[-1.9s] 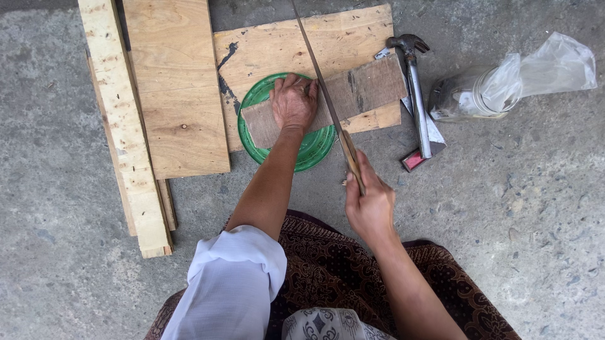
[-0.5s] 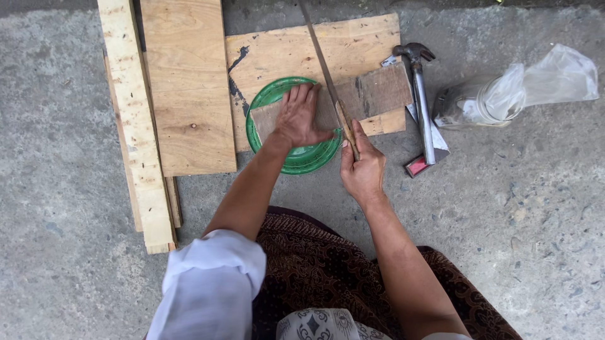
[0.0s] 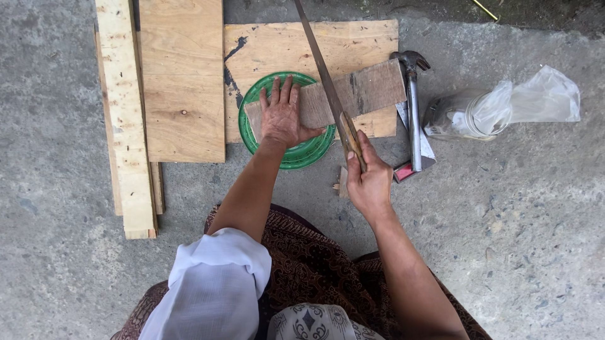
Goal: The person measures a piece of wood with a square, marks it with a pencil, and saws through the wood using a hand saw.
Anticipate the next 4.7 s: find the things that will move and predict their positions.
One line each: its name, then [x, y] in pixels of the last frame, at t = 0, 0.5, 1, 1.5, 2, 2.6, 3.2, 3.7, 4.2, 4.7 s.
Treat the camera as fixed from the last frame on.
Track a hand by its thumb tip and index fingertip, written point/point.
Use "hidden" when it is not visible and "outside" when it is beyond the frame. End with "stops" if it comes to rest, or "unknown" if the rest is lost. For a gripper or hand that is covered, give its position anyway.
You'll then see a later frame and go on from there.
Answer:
hand saw with wooden handle: [329, 90] [327, 73] [327, 82] [336, 102] [335, 106] [327, 75] [333, 94] [337, 106] [337, 105] [336, 94]
right hand: [354, 153]/[364, 130] [349, 132]/[356, 112] [356, 151]/[362, 129] [362, 167]/[370, 146] [362, 171]/[369, 149] [350, 137]/[358, 116] [358, 162]/[364, 141] [364, 174]/[372, 152] [363, 177]/[370, 157] [359, 159]/[369, 138]

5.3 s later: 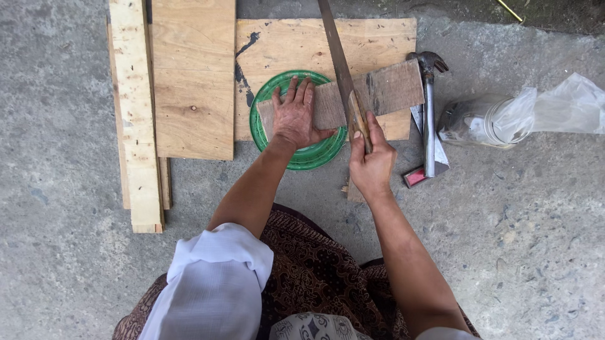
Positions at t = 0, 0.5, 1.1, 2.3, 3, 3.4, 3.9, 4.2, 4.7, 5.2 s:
hand saw with wooden handle: [343, 76] [345, 83] [347, 104] [335, 63] [336, 74] [338, 72] [336, 64] [349, 111] [348, 108] [345, 106]
right hand: [360, 136]/[371, 116] [363, 148]/[370, 128] [368, 178]/[376, 160] [348, 120]/[361, 97] [348, 137]/[362, 116] [352, 123]/[364, 104] [348, 118]/[360, 100] [366, 179]/[375, 159] [367, 169]/[377, 151] [365, 174]/[375, 154]

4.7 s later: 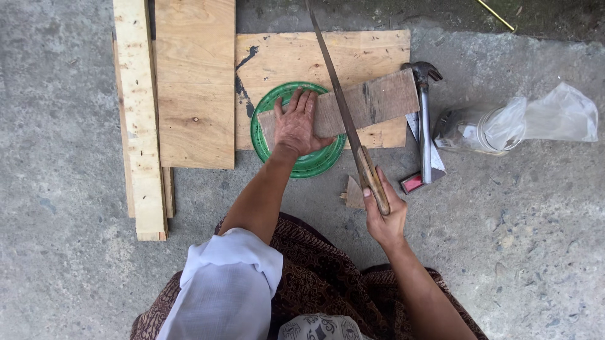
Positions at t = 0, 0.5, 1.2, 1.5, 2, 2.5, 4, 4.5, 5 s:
hand saw with wooden handle: [347, 117] [344, 116] [338, 80] [345, 109] [343, 103] [343, 100] [349, 117] [346, 109] [344, 102]
right hand: [367, 177]/[376, 158] [365, 182]/[374, 162] [354, 135]/[362, 116] [365, 174]/[372, 158] [364, 167]/[372, 148] [362, 160]/[370, 143] [374, 193]/[380, 173] [371, 178]/[378, 157] [365, 169]/[373, 149]

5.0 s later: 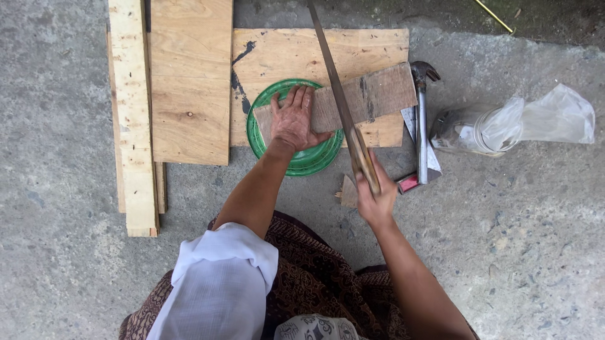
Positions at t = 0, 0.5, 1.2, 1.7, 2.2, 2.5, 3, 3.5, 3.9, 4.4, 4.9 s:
hand saw with wooden handle: [341, 102] [342, 100] [334, 70] [337, 77] [337, 77] [345, 119] [346, 116] [346, 117] [344, 107] [342, 102] [340, 98]
right hand: [361, 169]/[369, 149] [366, 168]/[372, 147] [351, 131]/[359, 109] [354, 141]/[360, 122] [354, 140]/[363, 118] [369, 194]/[377, 172] [369, 188]/[373, 167] [364, 183]/[371, 162] [363, 181]/[373, 159] [364, 172]/[367, 151] [361, 168]/[370, 147]

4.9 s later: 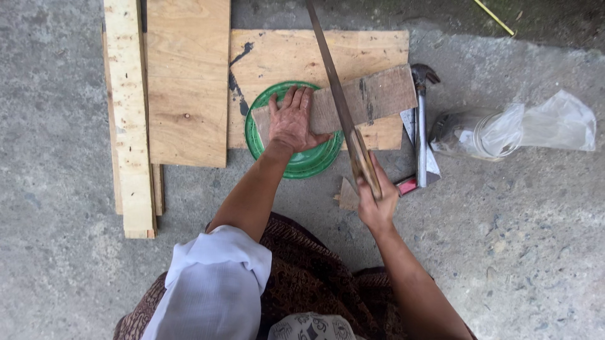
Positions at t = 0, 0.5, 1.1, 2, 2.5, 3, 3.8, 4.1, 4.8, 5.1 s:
hand saw with wooden handle: [341, 105] [339, 95] [346, 119] [341, 98] [342, 99] [338, 94] [342, 84] [348, 123] [339, 88] [349, 120]
right hand: [363, 175]/[372, 155] [357, 159]/[367, 137] [366, 196]/[377, 172] [364, 167]/[369, 143] [365, 164]/[371, 143] [363, 167]/[368, 143] [361, 143]/[365, 121] [369, 192]/[375, 170] [356, 147]/[361, 127] [370, 191]/[378, 170]

